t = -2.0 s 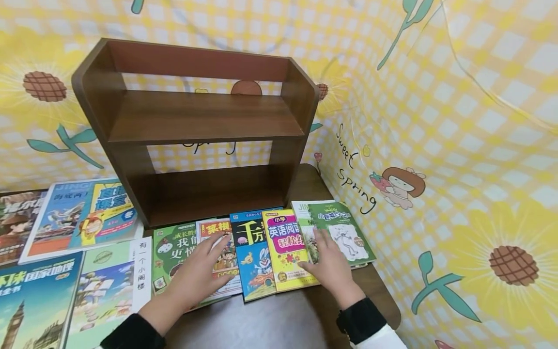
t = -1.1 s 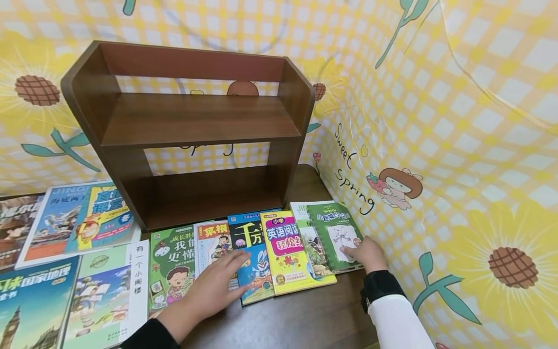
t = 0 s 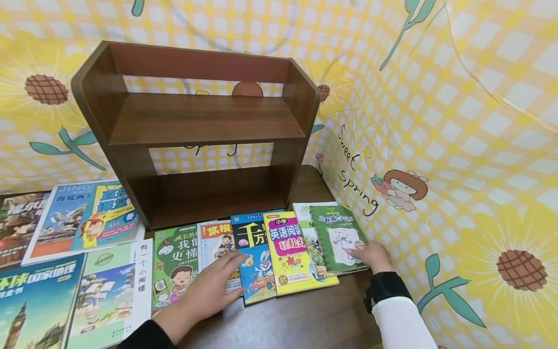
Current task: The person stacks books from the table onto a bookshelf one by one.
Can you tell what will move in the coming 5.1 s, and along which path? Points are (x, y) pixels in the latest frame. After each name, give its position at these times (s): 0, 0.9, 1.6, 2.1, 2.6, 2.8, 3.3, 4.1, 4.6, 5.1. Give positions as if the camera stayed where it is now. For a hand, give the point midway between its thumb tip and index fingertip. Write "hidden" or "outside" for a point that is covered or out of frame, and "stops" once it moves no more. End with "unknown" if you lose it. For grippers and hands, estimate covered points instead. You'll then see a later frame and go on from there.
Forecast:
green Diary of a Wimpy Kid book: (341, 238) (332, 234) (283, 245) (258, 261) (245, 268) (243, 267) (234, 249) (207, 207) (203, 196) (206, 182)
left hand: (240, 270) (233, 264) (214, 250) (207, 254) (202, 260) (200, 261) (192, 251) (161, 223) (153, 211) (159, 192)
right hand: (349, 249) (345, 232) (304, 236) (283, 243) (270, 243) (268, 241) (271, 218) (257, 209) (248, 201) (243, 188)

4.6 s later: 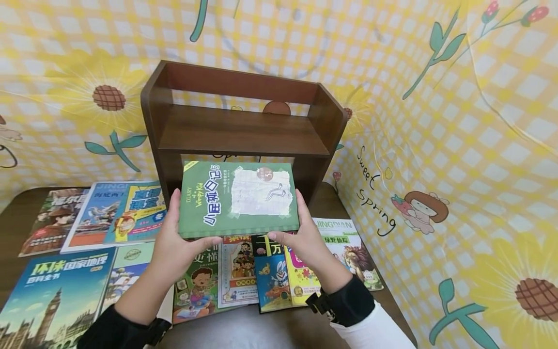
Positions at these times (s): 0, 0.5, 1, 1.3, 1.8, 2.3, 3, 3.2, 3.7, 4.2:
green Diary of a Wimpy Kid book: (239, 198) (242, 185) (246, 172) (248, 168) (246, 160) (244, 152) (243, 142) (243, 141) (245, 137) (245, 134)
left hand: (192, 209) (197, 192) (202, 180) (206, 175) (204, 168) (202, 160) (199, 151) (201, 150) (207, 146) (207, 139)
right hand: (275, 206) (271, 195) (275, 183) (275, 178) (274, 171) (272, 165) (270, 156) (270, 153) (271, 148) (271, 144)

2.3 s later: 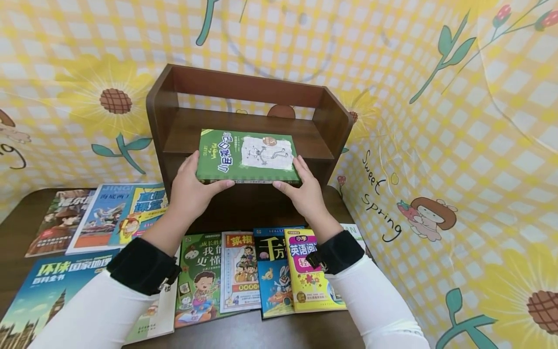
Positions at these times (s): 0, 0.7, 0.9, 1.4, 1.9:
green Diary of a Wimpy Kid book: (248, 156) (247, 146) (247, 144) (249, 141) (250, 137)
left hand: (207, 163) (204, 154) (206, 153) (211, 150) (212, 143)
right hand: (276, 169) (275, 160) (274, 157) (275, 152) (275, 148)

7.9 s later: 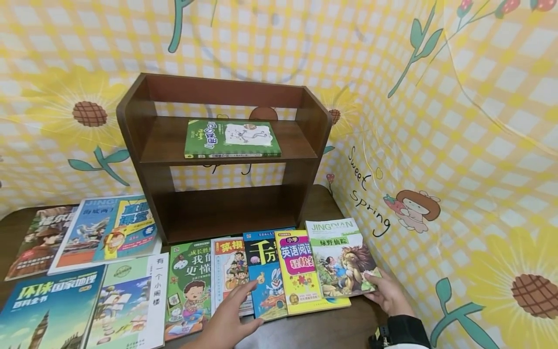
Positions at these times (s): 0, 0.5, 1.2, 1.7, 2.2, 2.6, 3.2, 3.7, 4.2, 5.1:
white and green Wizard of Oz book with lion cover: (344, 257) (333, 263) (285, 282) (258, 291) (242, 291) (236, 287) (230, 265) (218, 248) (216, 243) (221, 238)
left hand: (255, 299) (248, 293) (221, 272) (212, 282) (202, 287) (198, 287) (191, 276) (181, 266) (181, 261) (192, 249)
right hand: (359, 268) (351, 272) (317, 270) (294, 270) (281, 267) (272, 260) (270, 240) (261, 234) (253, 245) (257, 242)

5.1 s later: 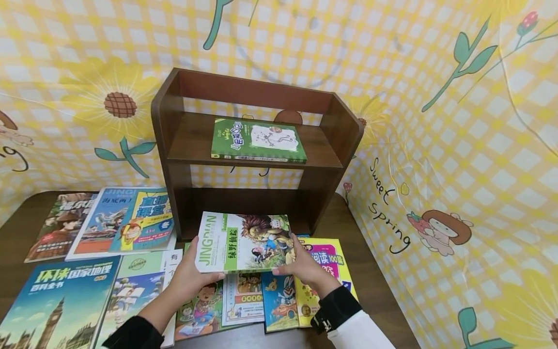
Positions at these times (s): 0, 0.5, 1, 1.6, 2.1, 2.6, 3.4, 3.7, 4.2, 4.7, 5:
white and green Wizard of Oz book with lion cover: (245, 242) (245, 241) (246, 237) (245, 230) (244, 227) (243, 225) (241, 221) (241, 220) (241, 217) stops
left hand: (208, 249) (210, 247) (212, 243) (212, 240) (211, 241) (206, 240) (204, 235) (205, 233) (207, 231) stops
right hand: (273, 247) (271, 245) (272, 240) (265, 236) (266, 235) (266, 234) (266, 233) (266, 232) stops

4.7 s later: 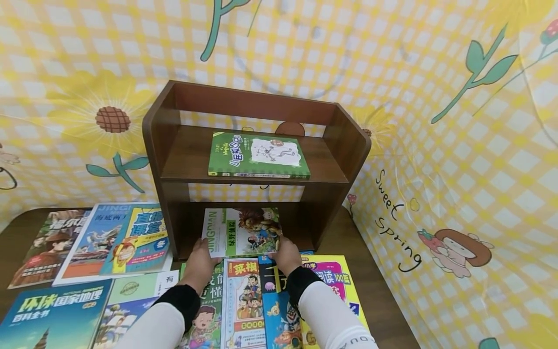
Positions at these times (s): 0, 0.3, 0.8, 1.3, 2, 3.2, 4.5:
left hand: (205, 246) (206, 245) (206, 243) (206, 243) (208, 241) (223, 276) (236, 306)
right hand: (265, 244) (265, 244) (265, 244) (265, 243) (270, 239) (337, 307) (342, 314)

